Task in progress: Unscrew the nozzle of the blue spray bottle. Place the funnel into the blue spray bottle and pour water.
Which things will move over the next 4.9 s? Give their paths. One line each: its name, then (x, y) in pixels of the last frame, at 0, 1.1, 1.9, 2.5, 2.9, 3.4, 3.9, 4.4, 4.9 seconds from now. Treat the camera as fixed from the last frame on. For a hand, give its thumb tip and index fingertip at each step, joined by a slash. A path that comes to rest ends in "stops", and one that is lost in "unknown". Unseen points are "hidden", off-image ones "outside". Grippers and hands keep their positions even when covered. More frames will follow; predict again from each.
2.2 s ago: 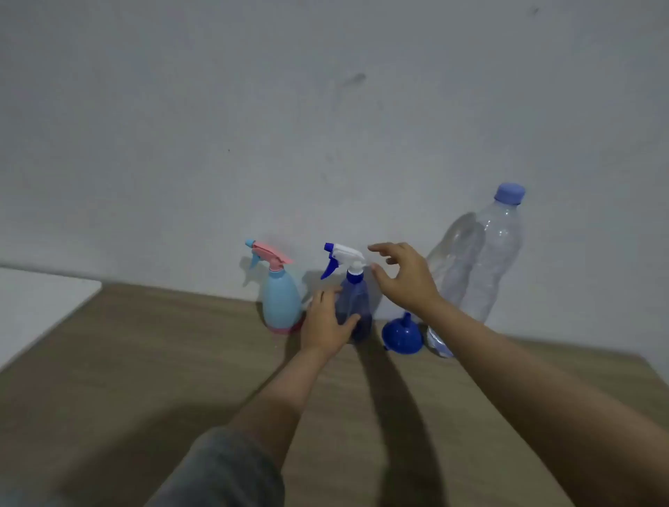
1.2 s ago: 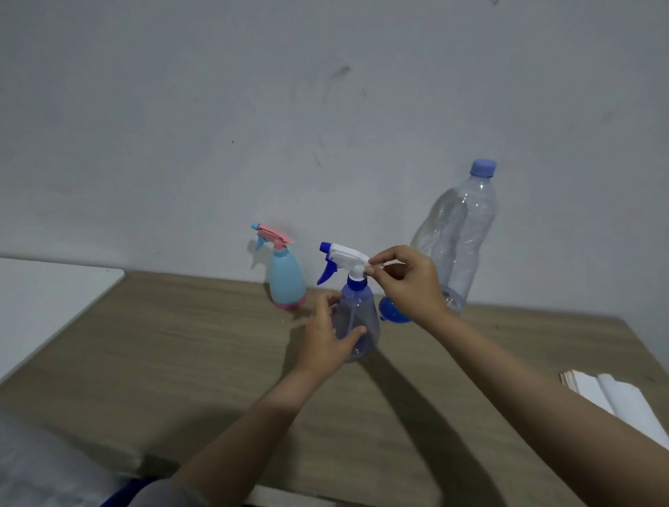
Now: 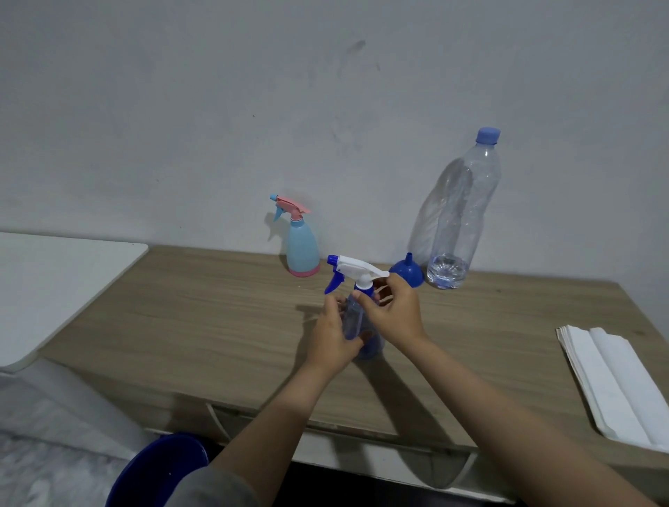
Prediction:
white and blue spray nozzle: (356, 270) (355, 270) (355, 272) (376, 214) (418, 161) (418, 314) (410, 323) (418, 324) (418, 324)
blue plastic funnel: (407, 272) (407, 272) (407, 272) (407, 272) (407, 272) (407, 272) (407, 272) (401, 274) (391, 257)
right hand: (353, 293)/(370, 286) (354, 294)/(371, 283) (357, 292)/(368, 282) (373, 236)/(384, 227) (418, 191)/(433, 187) (423, 321)/(434, 330) (420, 303)/(434, 294) (407, 286)/(392, 262) (391, 272)/(381, 236)

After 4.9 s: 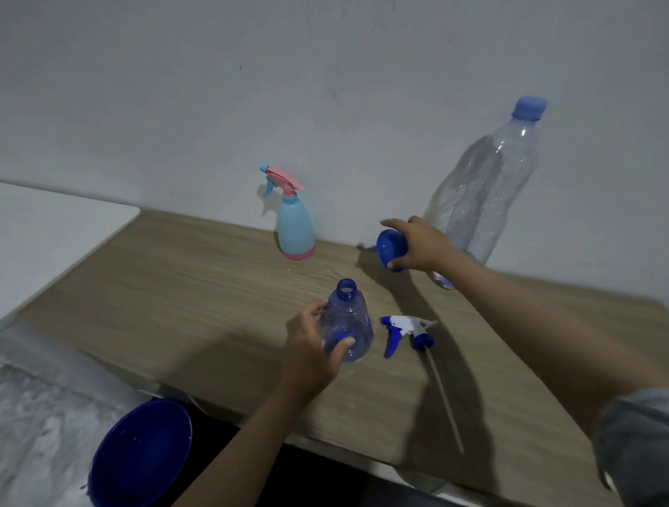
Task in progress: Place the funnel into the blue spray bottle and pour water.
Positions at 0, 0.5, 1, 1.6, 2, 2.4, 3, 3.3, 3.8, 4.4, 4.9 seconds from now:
blue plastic funnel: (392, 249) (365, 251) (346, 268) stops
large clear plastic water bottle: (487, 197) (487, 197) (487, 197) (487, 197) (487, 197) (494, 196) (506, 205) (537, 232) (543, 325) (528, 321) (523, 318)
light blue bottle cap: (530, 108) (530, 108) (530, 108) (530, 108) (530, 108) (532, 107) (541, 120) (587, 114) (621, 199) (635, 201) (617, 199)
left hand: (350, 343)/(324, 304) (355, 340)/(331, 302) (348, 340)/(327, 303) (353, 341)/(314, 288) (404, 284)/(347, 229) (519, 209)/(467, 169) (527, 207)/(482, 169) (564, 229)/(507, 173) (564, 315)/(518, 247) (557, 318)/(516, 250) (556, 317)/(511, 249)
right hand: (390, 267)/(384, 223) (363, 264)/(388, 233) (342, 294)/(373, 258) (353, 309)/(385, 245) (468, 215)/(484, 188) (532, 125)/(553, 83) (527, 123)/(546, 117) (565, 119)/(594, 112) (590, 204)/(614, 203) (566, 207)/(604, 193) (571, 205)/(588, 192)

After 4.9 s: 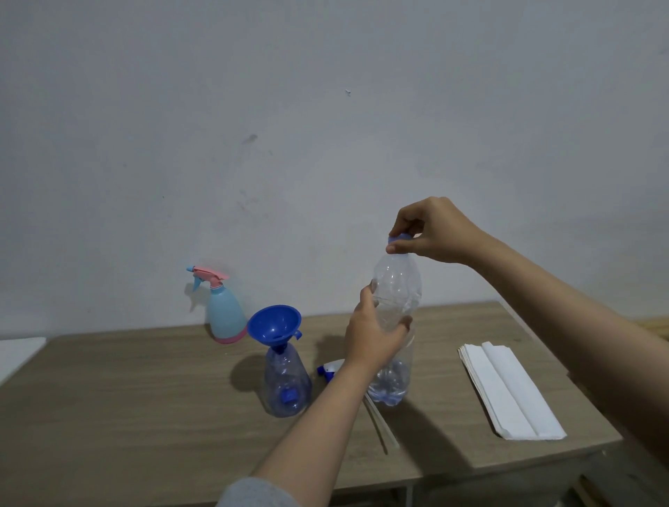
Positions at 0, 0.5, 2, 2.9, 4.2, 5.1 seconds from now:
large clear plastic water bottle: (394, 322) (396, 322) (394, 319) (387, 315) (377, 369) (395, 353)
light blue bottle cap: (398, 240) (400, 243) (425, 402) stops
left hand: (411, 316)/(377, 282) (410, 315)/(379, 283) (409, 318)/(379, 286) (302, 318)/(247, 284) (290, 332)/(253, 304) (293, 329)/(256, 305)
right hand: (389, 248)/(394, 240) (405, 251)/(402, 234) (416, 408)/(426, 389) (363, 308)/(412, 258) (324, 363)/(294, 297) (339, 357)/(300, 299)

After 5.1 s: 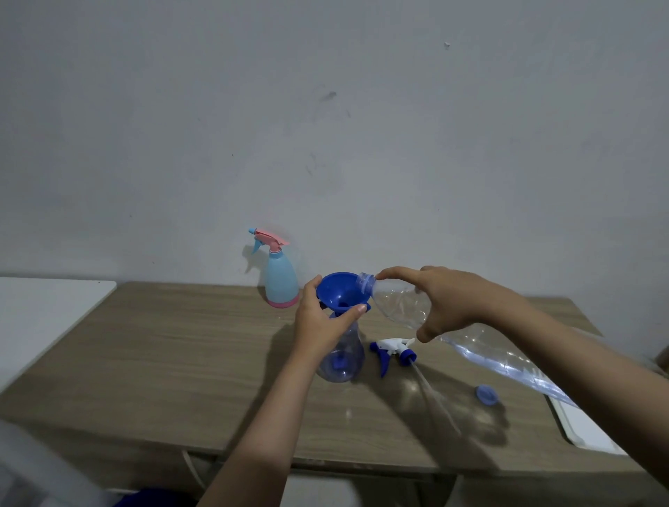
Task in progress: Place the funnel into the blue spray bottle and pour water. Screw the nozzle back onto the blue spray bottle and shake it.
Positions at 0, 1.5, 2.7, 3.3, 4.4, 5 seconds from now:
translucent blue spray bottle: (343, 352) (343, 352) (343, 352) (343, 352) (343, 347) (310, 349)
blue plastic funnel: (343, 292) (341, 291) (341, 292) (340, 293) (331, 293) (358, 361)
large clear plastic water bottle: (481, 343) (503, 328) (468, 333) (469, 297) (470, 291) (470, 291)
left hand: (366, 304)/(328, 275) (365, 305)/(328, 275) (362, 305)/(325, 277) (362, 305)/(325, 278) (350, 330)/(333, 322) (317, 337)/(299, 322)
right hand: (415, 339)/(377, 273) (421, 332)/(373, 275) (414, 311)/(408, 231) (443, 282)/(502, 231) (319, 314)/(310, 266) (339, 385)/(364, 354)

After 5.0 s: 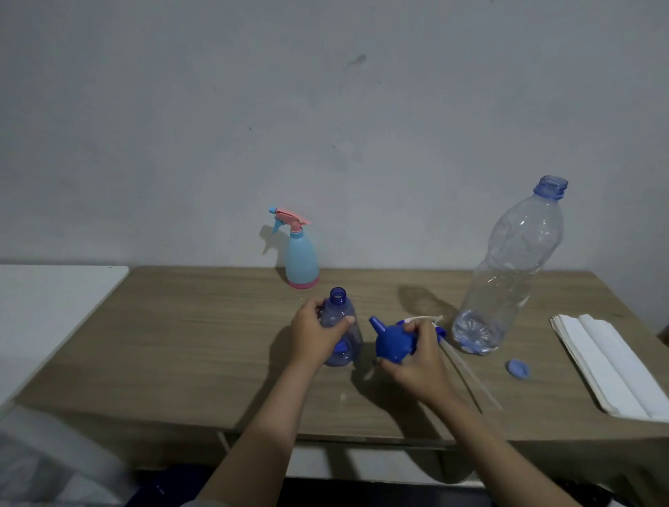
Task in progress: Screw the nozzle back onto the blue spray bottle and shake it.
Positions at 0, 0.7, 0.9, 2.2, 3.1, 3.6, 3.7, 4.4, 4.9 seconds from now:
white and blue spray nozzle: (423, 323) (422, 324) (420, 324) (403, 172) (332, 279) (338, 275) (342, 276) stops
blue plastic funnel: (394, 341) (388, 374) stops
left hand: (352, 318)/(331, 303) (353, 319)/(331, 303) (353, 320)/(330, 303) (348, 320)/(329, 306) (351, 318)/(331, 303) (350, 319)/(332, 306) (352, 319)/(333, 304) (343, 330)/(329, 303) (341, 330)/(328, 305)
right hand: (377, 364)/(401, 334) (427, 344)/(432, 340) (429, 335)/(432, 336) (403, 203)/(423, 181) (342, 296)/(344, 272) (336, 306)/(336, 290) (336, 309)/(343, 291) (333, 309)/(339, 293) (333, 309)/(338, 286)

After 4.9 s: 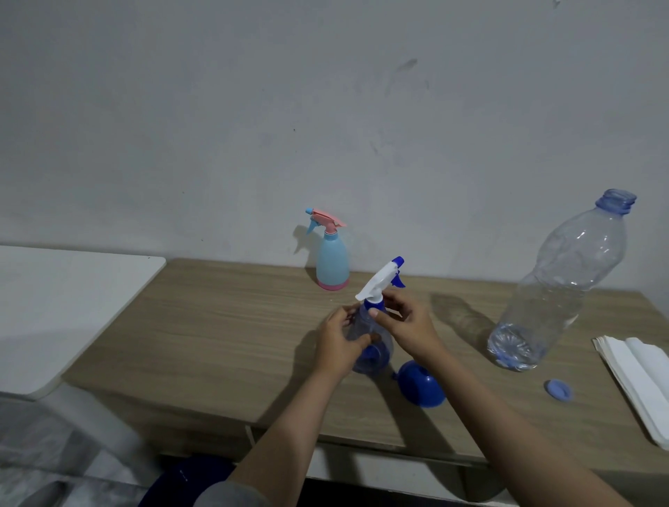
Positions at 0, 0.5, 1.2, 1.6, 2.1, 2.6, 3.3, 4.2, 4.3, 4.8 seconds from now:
translucent blue spray bottle: (370, 340) (369, 339) (361, 352) (350, 412) (340, 452) (370, 460) (384, 402) (396, 266) (396, 260) (400, 257)
white and blue spray nozzle: (379, 282) (381, 281) (375, 281) (325, 317) (299, 360) (332, 360) (373, 302) (393, 213) (393, 213) (395, 218)
left hand: (375, 335)/(363, 309) (377, 336)/(362, 310) (369, 363)/(353, 330) (257, 386)/(233, 373) (234, 413)/(196, 394) (249, 413)/(214, 397) (329, 362)/(296, 338) (401, 280)/(383, 258) (399, 274)/(384, 255) (403, 271)/(388, 258)
right hand: (369, 313)/(374, 291) (368, 309)/(371, 294) (353, 294)/(368, 277) (316, 348)/(318, 346) (294, 387)/(290, 381) (327, 387)/(328, 387) (353, 308)/(371, 293) (411, 220)/(408, 213) (412, 220)/(408, 213) (416, 225)/(408, 216)

